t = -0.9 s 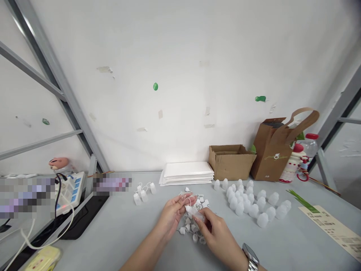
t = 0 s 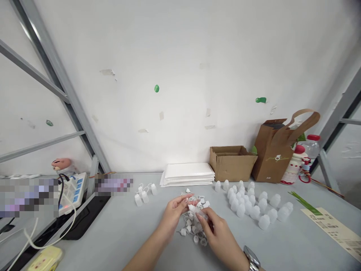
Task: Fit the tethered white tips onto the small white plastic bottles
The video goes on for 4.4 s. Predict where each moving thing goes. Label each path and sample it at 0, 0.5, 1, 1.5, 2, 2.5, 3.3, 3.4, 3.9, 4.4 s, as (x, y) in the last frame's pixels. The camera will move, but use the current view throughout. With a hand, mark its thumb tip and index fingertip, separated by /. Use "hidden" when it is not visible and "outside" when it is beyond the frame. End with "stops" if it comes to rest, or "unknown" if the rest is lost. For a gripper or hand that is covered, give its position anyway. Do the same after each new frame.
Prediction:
small white plastic bottle with tethered tip: (197, 212) (197, 210) (195, 210) (123, 219) (129, 205) stops
small white plastic bottle: hidden hidden hidden hidden hidden hidden (232, 205) (232, 205) (216, 208) (214, 201)
left hand: (190, 197)/(194, 194) (189, 195)/(196, 197) (199, 203)/(200, 199) (131, 218)/(129, 209) (134, 207)/(133, 200) (154, 200)/(152, 190) (193, 212)/(199, 205) (194, 213)/(200, 208) (191, 205)/(191, 207) (187, 195)/(185, 196)
right hand: (199, 215)/(198, 220) (199, 214)/(197, 218) (199, 214)/(194, 214) (196, 220)/(193, 215) (196, 220)/(193, 216) (213, 200)/(211, 197) (238, 196)/(240, 201) (237, 197)/(239, 202) (217, 198)/(220, 205) (212, 201)/(212, 203)

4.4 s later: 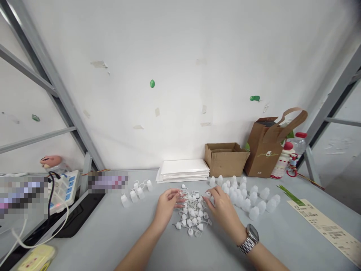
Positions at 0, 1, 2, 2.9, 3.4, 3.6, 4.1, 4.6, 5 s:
small white plastic bottle: (208, 196) (193, 210) (197, 207) (193, 205) (195, 206) (196, 205) (195, 207) (195, 206) (195, 204)
thin white tether strap: (182, 195) (187, 196) (191, 189) (188, 189) (188, 189) (187, 189) (189, 191) (190, 188) (191, 193)
left hand: (182, 191)/(180, 191) (190, 197)/(193, 197) (191, 199)/(196, 195) (190, 197)/(194, 191) (188, 197)/(195, 194) (190, 198)/(197, 193) stops
right hand: (206, 195)/(206, 197) (191, 214)/(192, 217) (194, 208)/(199, 214) (193, 206)/(189, 208) (195, 208)/(197, 209) (197, 208)/(196, 209) (196, 209)/(194, 210) (194, 209)/(197, 215) (193, 207)/(199, 213)

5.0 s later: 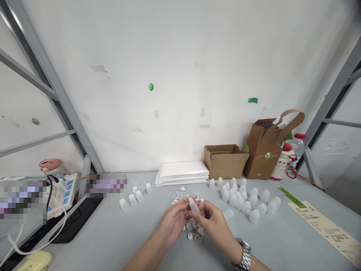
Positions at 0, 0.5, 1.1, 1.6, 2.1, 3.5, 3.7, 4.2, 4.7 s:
right hand: (192, 210)/(199, 217) (190, 213)/(196, 216) (190, 212)/(187, 212) (195, 213)/(195, 215) (198, 216)/(194, 220) (192, 213)/(194, 217) (191, 213)/(192, 216) (188, 215)/(192, 219) (186, 215)/(191, 217)

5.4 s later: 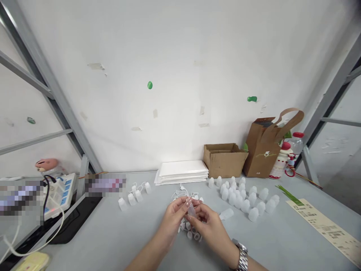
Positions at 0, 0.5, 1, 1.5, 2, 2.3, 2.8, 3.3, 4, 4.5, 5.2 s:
small white plastic bottle: (191, 210) (192, 204) (191, 214) (188, 217) (191, 214) (189, 209) (193, 202) (201, 192) (197, 194) (196, 202) (194, 208)
thin white tether strap: (187, 193) (187, 189) (188, 193) (184, 194) (185, 191) (180, 191) (186, 189) (198, 182) (193, 186) (186, 193) (179, 193)
white bottle tip: hidden hidden hidden hidden hidden hidden hidden hidden (180, 198) (186, 198) (187, 201)
left hand: (191, 200)/(197, 201) (183, 193)/(196, 195) (190, 202)/(196, 205) (186, 198)/(195, 204) (187, 201)/(196, 201) (183, 195)/(192, 197) (182, 193)/(188, 191) (181, 204)/(187, 200) (181, 198)/(181, 196) (188, 202)/(186, 195) (186, 199)/(187, 199)
right hand: (187, 216)/(193, 220) (191, 211)/(191, 217) (190, 218)/(189, 226) (192, 217)/(189, 233) (197, 217)/(187, 224) (192, 212)/(187, 218) (198, 203)/(193, 214) (205, 195)/(197, 195) (200, 197)/(196, 202) (195, 206)/(196, 205) (194, 214)/(191, 207)

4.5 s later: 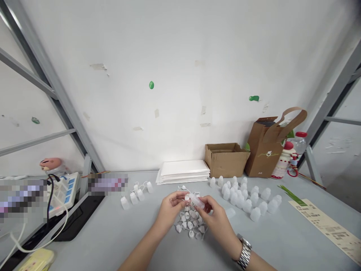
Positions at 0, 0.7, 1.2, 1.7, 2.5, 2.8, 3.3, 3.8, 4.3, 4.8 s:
small white plastic bottle: (197, 202) (195, 207) (193, 203) (193, 201) (193, 205) (193, 205) (194, 206) (190, 211) (191, 207) (191, 207)
thin white tether strap: (187, 192) (181, 192) (183, 194) hidden hidden hidden (189, 193) (182, 198) stops
white bottle tip: (187, 197) (188, 201) (187, 197) (186, 197) (187, 202) (186, 202) (187, 198) (184, 205) (185, 201) (185, 201)
left hand: (189, 201)/(188, 194) (187, 198)/(189, 198) (187, 196)/(188, 195) (191, 203)/(191, 195) (186, 197)/(189, 199) (186, 197)/(189, 199) (189, 201)/(191, 191) (183, 193)/(186, 199) (177, 190)/(184, 190) (179, 193)/(188, 193)
right hand: (196, 206)/(197, 204) (196, 213)/(192, 206) (195, 202)/(194, 204) (199, 198)/(196, 211) (196, 205)/(196, 214) (193, 208)/(192, 209) (198, 200)/(195, 216) (192, 207)/(193, 222) (194, 205)/(196, 220) (194, 206)/(197, 221)

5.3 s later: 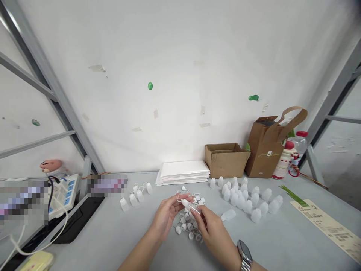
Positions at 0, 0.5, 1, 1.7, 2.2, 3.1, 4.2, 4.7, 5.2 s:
small white plastic bottle: (193, 209) (193, 208) (191, 209) (112, 226) (114, 213) (112, 217) stops
small white plastic bottle: (228, 215) (228, 215) (228, 215) (228, 215) (228, 215) (227, 218) (213, 244) (211, 248) (208, 248)
white bottle tip: (185, 203) (186, 202) (186, 204) (111, 220) (112, 207) (110, 211) stops
thin white tether strap: hidden hidden hidden hidden hidden hidden (194, 231) (190, 217) (183, 207)
left hand: (180, 193)/(189, 195) (179, 191)/(190, 192) (183, 194)/(191, 199) (117, 228)/(114, 215) (119, 213)/(113, 202) (176, 224)/(180, 218) (202, 238)/(197, 233) (193, 215)/(192, 215) (188, 207)/(187, 208)
right hand: (194, 212)/(193, 217) (194, 211)/(194, 219) (194, 210)/(195, 223) (191, 219)/(184, 223) (190, 219)/(183, 224) (239, 223)/(228, 222) (212, 253)/(214, 242) (210, 254)/(210, 243) (208, 257)/(206, 243)

